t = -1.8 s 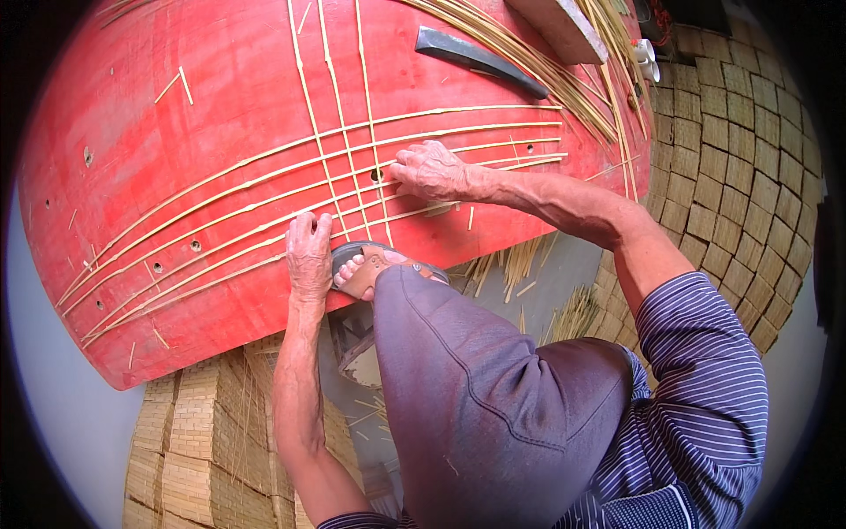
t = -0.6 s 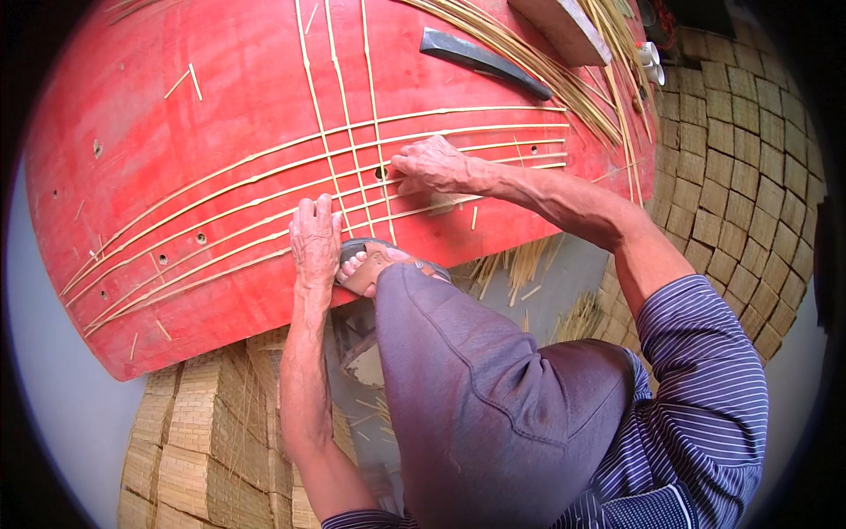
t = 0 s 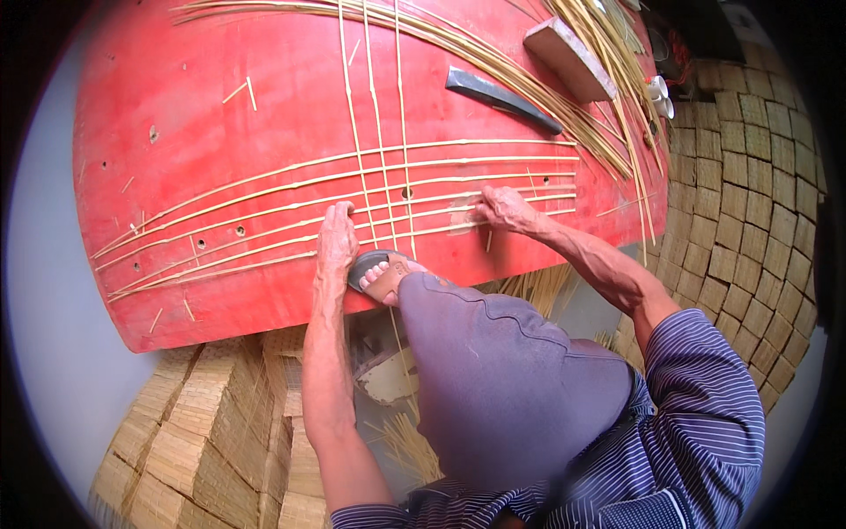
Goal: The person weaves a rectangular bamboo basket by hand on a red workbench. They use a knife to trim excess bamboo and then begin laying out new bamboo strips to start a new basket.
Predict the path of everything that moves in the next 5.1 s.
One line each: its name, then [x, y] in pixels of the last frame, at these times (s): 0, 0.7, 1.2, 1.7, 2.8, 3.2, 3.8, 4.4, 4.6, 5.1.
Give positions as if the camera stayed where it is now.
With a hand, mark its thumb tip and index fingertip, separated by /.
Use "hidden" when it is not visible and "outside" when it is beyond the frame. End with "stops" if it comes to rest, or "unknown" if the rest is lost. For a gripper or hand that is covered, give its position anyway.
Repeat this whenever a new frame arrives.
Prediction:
long thin bamboo strip: [350, 155] [365, 152] [366, 153] [364, 157] [331, 163] [331, 163] [331, 163] [331, 163] [331, 163] [322, 171]
long thin bamboo strip: [354, 194] [354, 194] [354, 194] [354, 194] [354, 194] [354, 194] [354, 194] [354, 194] [297, 212] [278, 199]
long thin bamboo strip: [358, 210] [359, 214] [359, 214] [359, 214] [354, 215] [326, 225] stops
long thin bamboo strip: [361, 226] [361, 226] [361, 226] [361, 226] [356, 228] [334, 229] [323, 238] [322, 252] [309, 243] [301, 230]
left hand: [350, 218]/[351, 208] [407, 212]/[390, 213] [407, 214]/[390, 214] [407, 213]/[390, 216] [346, 230]/[339, 234] [346, 227]/[342, 231] [322, 243]/[319, 241] [277, 254]/[288, 250] [271, 257]/[283, 246] [242, 243]/[266, 208]
right hand: [479, 206]/[489, 204] [411, 157]/[427, 162] [409, 160]/[425, 165] [413, 162]/[414, 163] [458, 189]/[459, 186] [462, 186]/[460, 185] [455, 158]/[453, 157] [327, 206]/[339, 197] [331, 208]/[335, 205] [324, 179]/[324, 172]

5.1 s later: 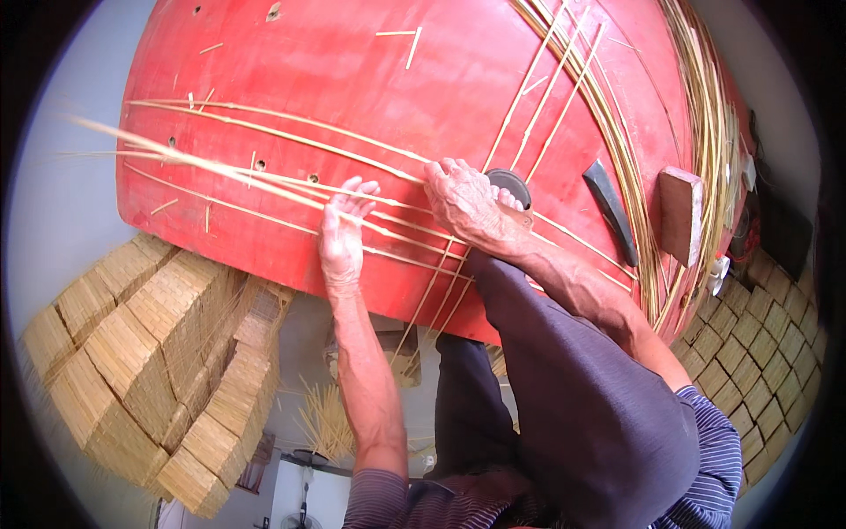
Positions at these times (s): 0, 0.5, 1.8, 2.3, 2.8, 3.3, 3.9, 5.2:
long thin bamboo strip: [410, 155] [395, 188] [411, 183] [415, 182] [415, 184] [431, 179] [427, 178] [435, 178]
long thin bamboo strip: [397, 204] [418, 218] [411, 215] [413, 214] [410, 216] [426, 214] [421, 214] [429, 214]
long thin bamboo strip: [389, 234] [417, 260] [412, 242] [414, 242] [407, 246] [424, 244] [418, 244] [426, 244]
slender pale bamboo strip: hidden hidden [676, 84] [551, 47] [526, 35] [547, 37] stops
left hand: [315, 206]/[355, 178] [315, 193]/[337, 153] [316, 192]/[341, 164] [319, 189]/[346, 166] [305, 205]/[334, 175] [317, 189]/[348, 169] stops
right hand: [431, 190]/[434, 181] [428, 181]/[424, 171] [648, 88]/[642, 97] [526, 70]/[527, 72] [594, 108]/[595, 114] [618, 137]/[615, 136] [622, 122]/[621, 129] [624, 143]/[625, 144]

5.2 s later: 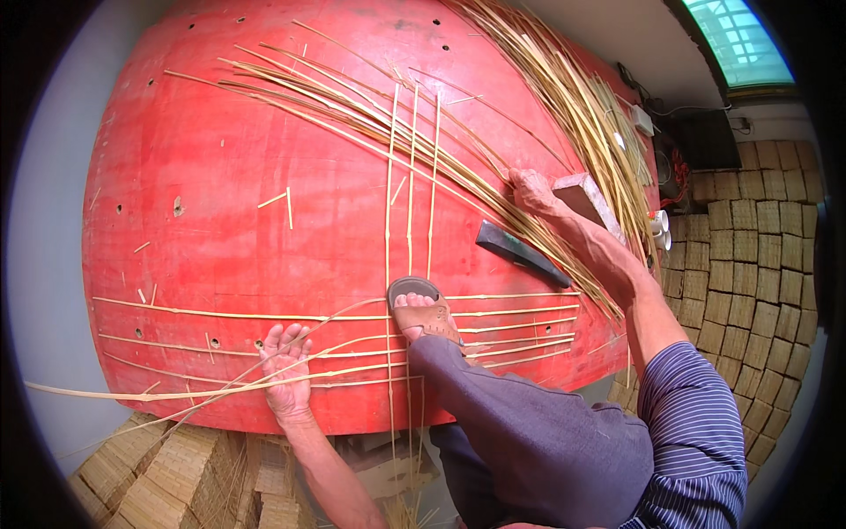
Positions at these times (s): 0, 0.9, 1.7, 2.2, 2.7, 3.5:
long thin bamboo strip: [353, 305] [357, 303] [345, 305] [331, 301] stops
long thin bamboo strip: [356, 340] [360, 336] [346, 340] [331, 339] stops
long thin bamboo strip: [356, 369] [359, 365] [347, 371] [330, 369] stops
thin bamboo strip with nodes: [518, 185] [527, 121] [308, 250] [326, 281] [321, 333] [349, 286]
left hand: [260, 353]/[278, 327] [268, 351]/[282, 320] [265, 383]/[265, 371] [313, 428]/[312, 418] [316, 410]/[315, 400] [343, 417]/[346, 406]
right hand: [513, 183]/[514, 183] [514, 109]/[514, 120] [319, 231]/[326, 221] [337, 213]/[343, 203] [341, 214]/[341, 196] [353, 159]/[356, 141]

